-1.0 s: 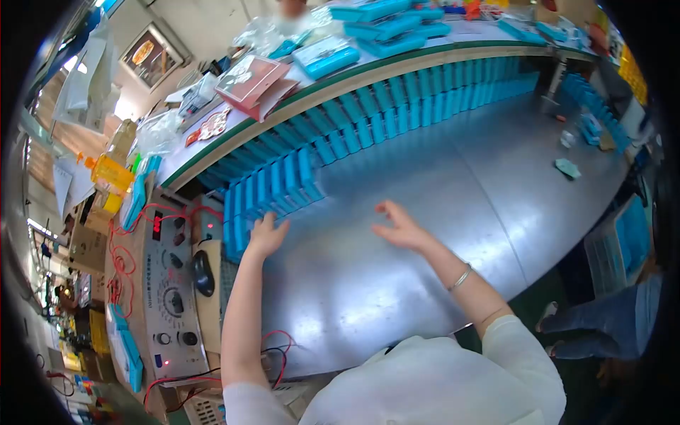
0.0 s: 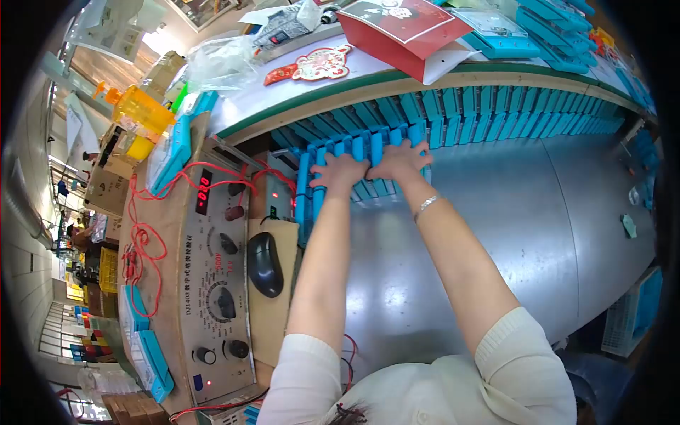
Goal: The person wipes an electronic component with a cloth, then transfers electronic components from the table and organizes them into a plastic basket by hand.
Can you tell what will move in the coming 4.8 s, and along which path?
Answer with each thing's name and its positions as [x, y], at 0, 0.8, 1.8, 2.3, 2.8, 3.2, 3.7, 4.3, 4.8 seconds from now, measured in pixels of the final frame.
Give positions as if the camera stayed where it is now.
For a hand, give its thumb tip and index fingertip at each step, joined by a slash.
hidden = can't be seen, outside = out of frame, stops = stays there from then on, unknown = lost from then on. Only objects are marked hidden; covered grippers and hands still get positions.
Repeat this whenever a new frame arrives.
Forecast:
bunch of blue meters: [342, 165] [493, 346] outside outside [282, 421] [289, 421] stops
bunch of blue meters: [402, 154] [566, 170] outside [277, 405] [281, 403] stops
bunch of blue meters: hidden [345, 227] [345, 227] [345, 227] [345, 227] [345, 227] [345, 227] [336, 212] [338, 398]
bunch of blue meters: hidden [309, 183] [309, 183] [309, 183] [309, 183] [309, 183] [309, 183] [307, 171] [392, 198]
left hand: [368, 167]/[347, 161] [479, 381]/[465, 346] outside outside outside outside [361, 278]/[343, 258] [350, 238]/[325, 226] outside/[329, 400]
right hand: [373, 176]/[392, 158] [574, 224]/[579, 204] outside outside/[277, 420] outside/[270, 416] outside [390, 310]/[383, 297] [293, 189]/[295, 173] [404, 195]/[401, 177]

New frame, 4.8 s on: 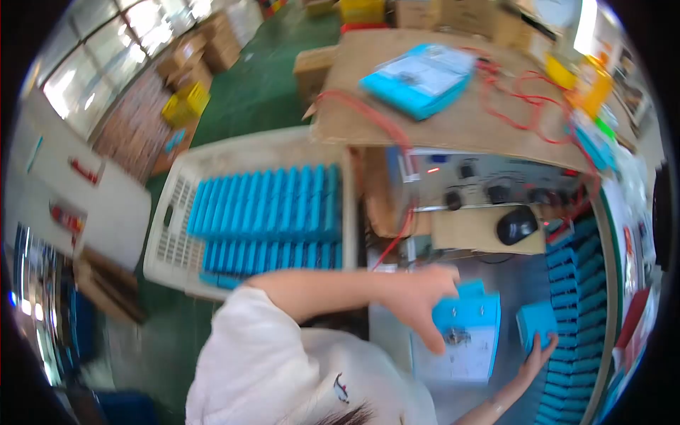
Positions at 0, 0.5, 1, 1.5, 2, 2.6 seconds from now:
bunch of blue meters: [459, 335] [174, 220] [202, 249] [178, 239] [166, 238] hidden
bunch of blue meters: [537, 326] [401, 277] [214, 250] [202, 247] [186, 246] hidden
left hand: [431, 352]/[443, 321] [164, 228]/[176, 210] [203, 254]/[194, 249] [176, 237]/[178, 232] [170, 227]/[179, 216] outside
right hand: [539, 336]/[549, 332] [401, 326]/[451, 304] [213, 261]/[214, 247] [204, 265]/[199, 241] [191, 286]/[193, 266] outside

